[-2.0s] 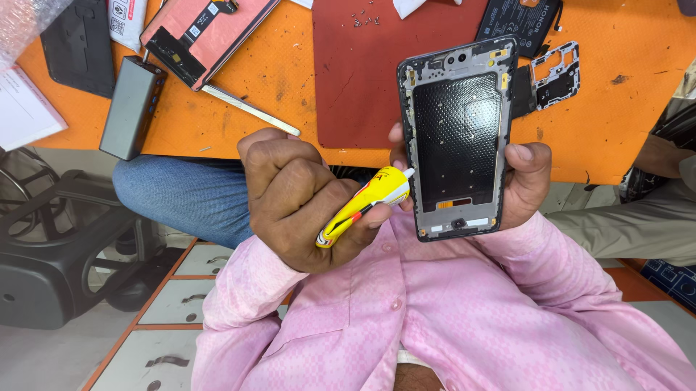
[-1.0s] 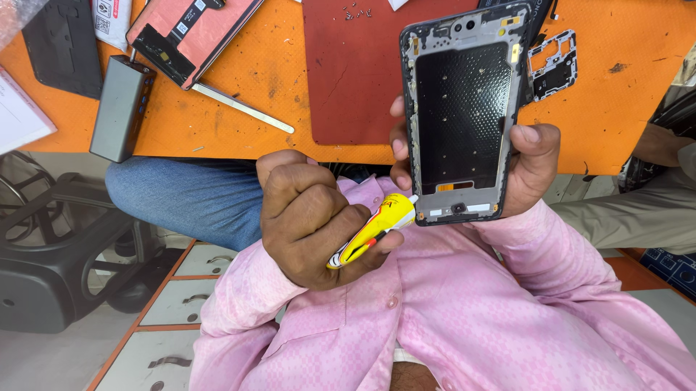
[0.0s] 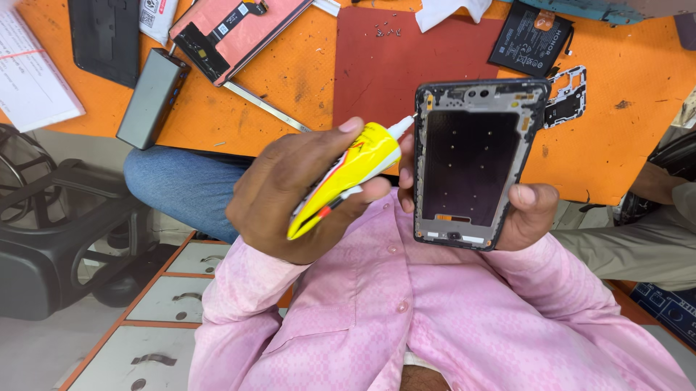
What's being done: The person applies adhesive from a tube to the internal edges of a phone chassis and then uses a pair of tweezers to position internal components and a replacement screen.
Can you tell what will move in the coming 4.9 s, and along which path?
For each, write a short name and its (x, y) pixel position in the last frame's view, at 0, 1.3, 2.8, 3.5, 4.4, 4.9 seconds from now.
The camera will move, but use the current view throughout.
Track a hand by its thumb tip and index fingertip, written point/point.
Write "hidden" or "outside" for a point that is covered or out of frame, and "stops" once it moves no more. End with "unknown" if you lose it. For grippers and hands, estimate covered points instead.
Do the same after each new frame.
black and grey phone chassis: (470, 166) (462, 178) (449, 185) (444, 187) (439, 184) (434, 180)
yellow adhesive tube: (348, 174) (382, 185) (417, 198) (430, 193) (436, 210) (439, 218)
left hand: (387, 186)/(344, 130) (403, 192)/(381, 135) (441, 200)/(420, 143) (447, 194)/(438, 138) (458, 216)/(442, 159) (457, 220)/(444, 170)
right hand: (523, 192)/(427, 133) (516, 205)/(430, 165) (498, 212)/(432, 160) (492, 214)/(426, 171) (496, 207)/(430, 181) (509, 195)/(433, 181)

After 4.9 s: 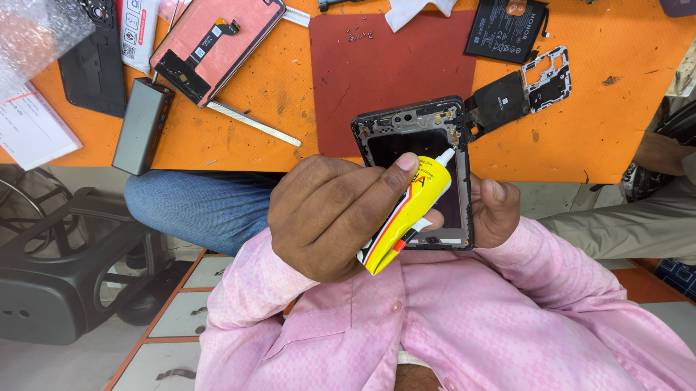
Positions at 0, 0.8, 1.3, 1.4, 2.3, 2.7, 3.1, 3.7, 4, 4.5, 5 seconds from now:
black and grey phone chassis: (421, 174) (420, 173) (419, 169) (420, 168) (422, 164) (423, 162) (423, 157) (426, 154) (427, 153) (430, 149) (433, 145)
yellow adhesive tube: (409, 209) (414, 213) (417, 219) (417, 219) (426, 231) (429, 234) (432, 236) (434, 241) (436, 245) (441, 253) (445, 258)
left hand: (430, 210)/(406, 162) (436, 214)/(413, 166) (441, 223)/(421, 172) (442, 220)/(421, 171) (446, 235)/(431, 185) (440, 232)/(434, 190) (444, 229)/(439, 193) (442, 240)/(444, 201) (450, 248)/(444, 204) (461, 253)/(450, 216) (457, 253)/(454, 220)
right hand: (494, 182)/(421, 174) (502, 174)/(414, 169) (508, 174)/(418, 179) (507, 170)/(417, 180) (515, 166)/(405, 153) (517, 164)/(402, 149) (524, 160)/(398, 145) (527, 153)/(396, 140) (526, 154)/(395, 140) (532, 151)/(395, 142) (532, 143)/(393, 135)

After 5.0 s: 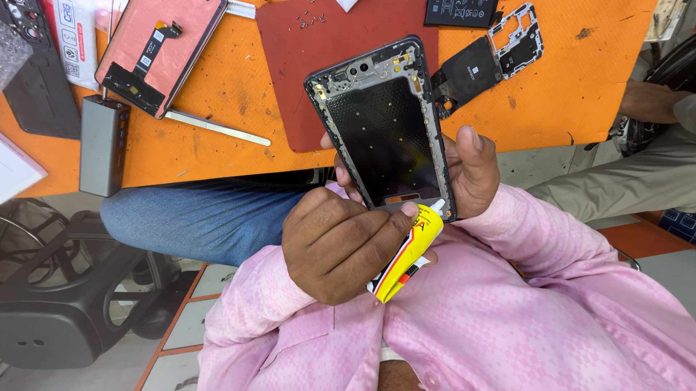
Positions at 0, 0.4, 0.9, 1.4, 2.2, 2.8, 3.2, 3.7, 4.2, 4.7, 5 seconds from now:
black and grey phone chassis: (383, 134) (383, 131) (381, 124) (461, 51) (478, 62) stops
yellow adhesive tube: (408, 250) (412, 252) (389, 274) (271, 211) (354, 227) (362, 230) (365, 231) (367, 231) (363, 230) stops
left hand: (423, 242)/(410, 210) (427, 248)/(413, 213) (415, 298)/(412, 243) (296, 232)/(273, 182) (386, 239)/(321, 205) (396, 238)/(345, 211) (396, 240)/(350, 215) (401, 239)/(352, 216) (396, 236)/(350, 216) (393, 232)/(348, 212) (390, 231)/(347, 209)
right hand: (479, 118)/(345, 127) (482, 115)/(346, 124) (475, 113)/(346, 111) (545, 85)/(432, 31) (549, 125)/(427, 44) (539, 146)/(424, 41) (537, 147)/(421, 32) (526, 146)/(418, 37) (532, 145)/(421, 36) (532, 143)/(424, 39) (534, 143)/(422, 32)

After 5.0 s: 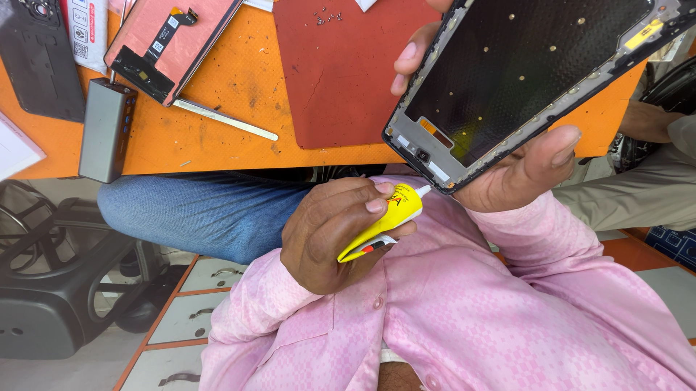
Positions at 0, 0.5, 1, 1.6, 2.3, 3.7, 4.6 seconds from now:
black and grey phone chassis: (522, 62) (523, 63) (525, 64) (526, 65) (523, 64) (525, 66) (533, 46)
yellow adhesive tube: (383, 222) (376, 216) (367, 207) (360, 200) (349, 191) (339, 178) (301, 106)
left hand: (410, 228)/(375, 203) (404, 218)/(367, 200) (395, 210)/(358, 187) (384, 205)/(347, 182) (374, 192)/(333, 173) (366, 178)/(323, 160) (322, 109)/(282, 88)
right hand: (586, 144)/(465, 27) (587, 146)/(463, 31) (588, 147)/(466, 30) (593, 146)/(468, 35) (587, 145)/(473, 29) (589, 146)/(476, 23) (681, 78)/(534, 15)

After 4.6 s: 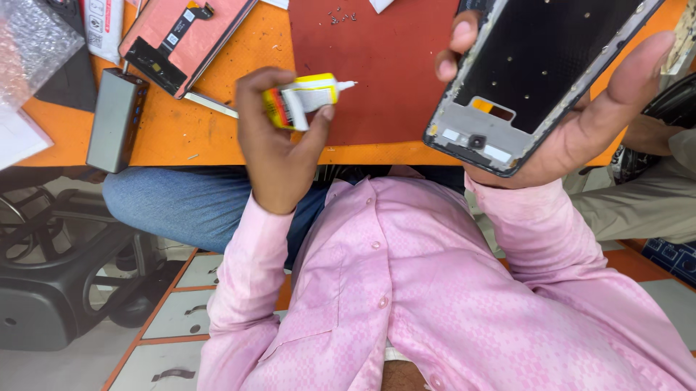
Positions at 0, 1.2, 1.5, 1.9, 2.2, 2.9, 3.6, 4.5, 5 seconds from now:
black and grey phone chassis: (542, 49) (445, 53) (436, 34) (474, 27) (481, 45) (475, 42) (506, 41) (587, 37) (498, 100)
yellow adhesive tube: (306, 100) (321, 94) (321, 94) (321, 94) (321, 94) (321, 94) (321, 94) (321, 94) (325, 101)
left hand: (327, 104)/(288, 81) (398, 210)/(391, 169) (391, 201)/(373, 151) (416, 217)/(409, 175) (429, 235)/(429, 203) (440, 261)/(456, 216) (442, 303)/(475, 235) (354, 156)/(342, 120) (324, 123)/(305, 86)
right hand: (688, 86)/(544, 18) outside outside outside outside outside/(436, 2) (638, 44)/outside outside/(568, 1) (607, 95)/(467, 65)

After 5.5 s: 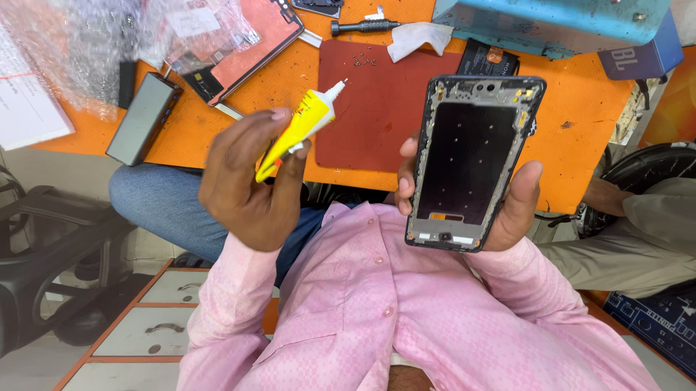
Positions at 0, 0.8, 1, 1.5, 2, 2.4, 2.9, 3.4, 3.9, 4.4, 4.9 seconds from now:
black and grey phone chassis: (468, 164) (448, 187) (447, 187) (446, 188) (447, 187) (448, 187) (451, 187) (447, 186) (445, 188) (435, 197) (432, 201)
yellow adhesive tube: (299, 129) (385, 192) (388, 193) (389, 194) (385, 193) (381, 191) (381, 190) (314, 144) (287, 154) (409, 224) (427, 215)
left hand: (299, 143)/(279, 123) (370, 185)/(369, 175) (369, 187)/(375, 175) (368, 188)/(374, 178) (367, 185)/(372, 177) (364, 183)/(367, 174) (359, 182)/(361, 173) (311, 152)/(288, 130) (298, 162)/(254, 136) (377, 213)/(387, 201) (407, 211)/(411, 192)
right hand: (548, 167)/(440, 131) (508, 203)/(427, 148) (509, 202)/(429, 148) (507, 204)/(429, 148) (508, 204)/(428, 147) (510, 204)/(425, 147) (514, 202)/(427, 143) (528, 188)/(407, 150) (526, 191)/(404, 151) (495, 211)/(400, 174) (491, 217)/(410, 183)

